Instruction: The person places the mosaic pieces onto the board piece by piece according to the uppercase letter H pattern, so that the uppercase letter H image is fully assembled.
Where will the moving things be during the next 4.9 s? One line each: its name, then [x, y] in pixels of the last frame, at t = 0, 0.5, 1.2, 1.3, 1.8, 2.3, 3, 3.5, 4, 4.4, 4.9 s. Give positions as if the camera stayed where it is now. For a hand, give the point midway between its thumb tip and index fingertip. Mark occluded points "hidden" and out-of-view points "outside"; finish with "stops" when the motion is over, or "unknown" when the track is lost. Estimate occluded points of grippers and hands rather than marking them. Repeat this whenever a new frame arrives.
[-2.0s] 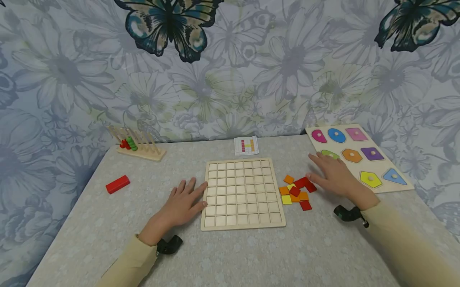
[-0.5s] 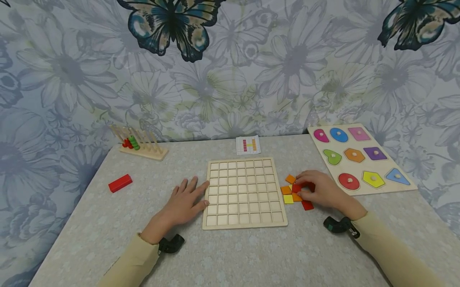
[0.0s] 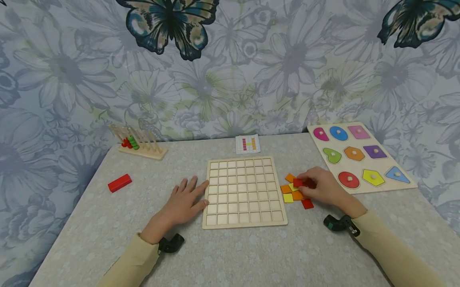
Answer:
red square mosaic tile: [298, 183] [297, 183] [298, 183] [297, 183] [284, 169] [264, 164] [241, 166] [236, 167] [234, 168] stops
right hand: [292, 184] [293, 184] [292, 184] [292, 183] [279, 170] [259, 165] [236, 166] [231, 168] [229, 170] stops

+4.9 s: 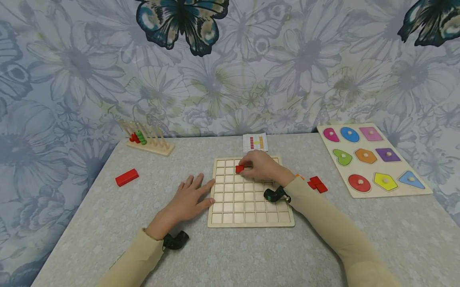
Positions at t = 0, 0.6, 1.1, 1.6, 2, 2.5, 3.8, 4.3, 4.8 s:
right hand: [234, 170] [234, 170] [234, 169] [234, 169] [249, 168] [285, 177] [316, 189] stops

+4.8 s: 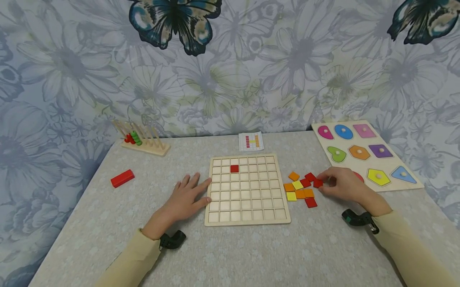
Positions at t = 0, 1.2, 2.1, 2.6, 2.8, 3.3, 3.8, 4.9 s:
red square mosaic tile: [318, 183] [278, 169] [245, 169] [240, 170] [240, 170] [238, 172] [237, 175] [235, 176]
right hand: [312, 185] [272, 171] [240, 171] [235, 171] [235, 172] [233, 174] [231, 176] [229, 178]

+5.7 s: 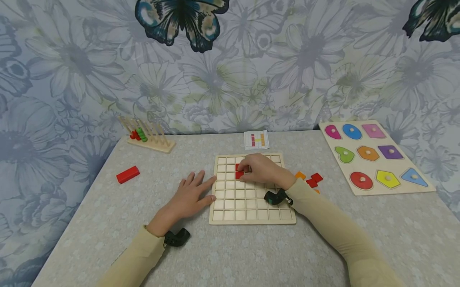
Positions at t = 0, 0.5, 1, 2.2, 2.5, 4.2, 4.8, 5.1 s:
right hand: [234, 175] [244, 172] [280, 173] [309, 179] [310, 179] [312, 179] [312, 178] [309, 176]

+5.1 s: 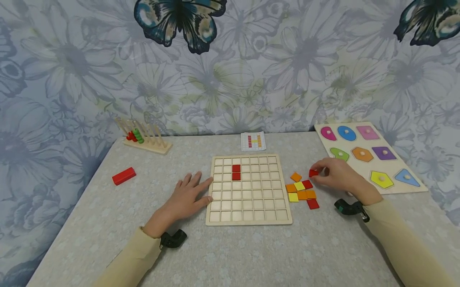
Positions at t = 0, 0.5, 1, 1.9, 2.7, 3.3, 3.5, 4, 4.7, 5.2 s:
red square mosaic tile: [313, 173] [291, 169] [264, 168] [245, 172] [241, 176] [238, 181] [238, 183] stops
right hand: [305, 176] [284, 171] [256, 172] [238, 174] [234, 179] [231, 184] stops

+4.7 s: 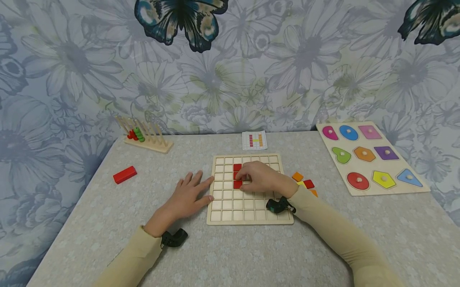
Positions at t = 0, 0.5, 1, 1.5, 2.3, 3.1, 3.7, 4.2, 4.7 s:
red square mosaic tile: [309, 184] [309, 184] hidden hidden [310, 182] [311, 181] [310, 180] [310, 180] [301, 174]
right hand: [233, 184] [234, 183] [261, 178] [291, 183] [301, 183] [302, 183] [302, 183] [302, 183] [293, 178]

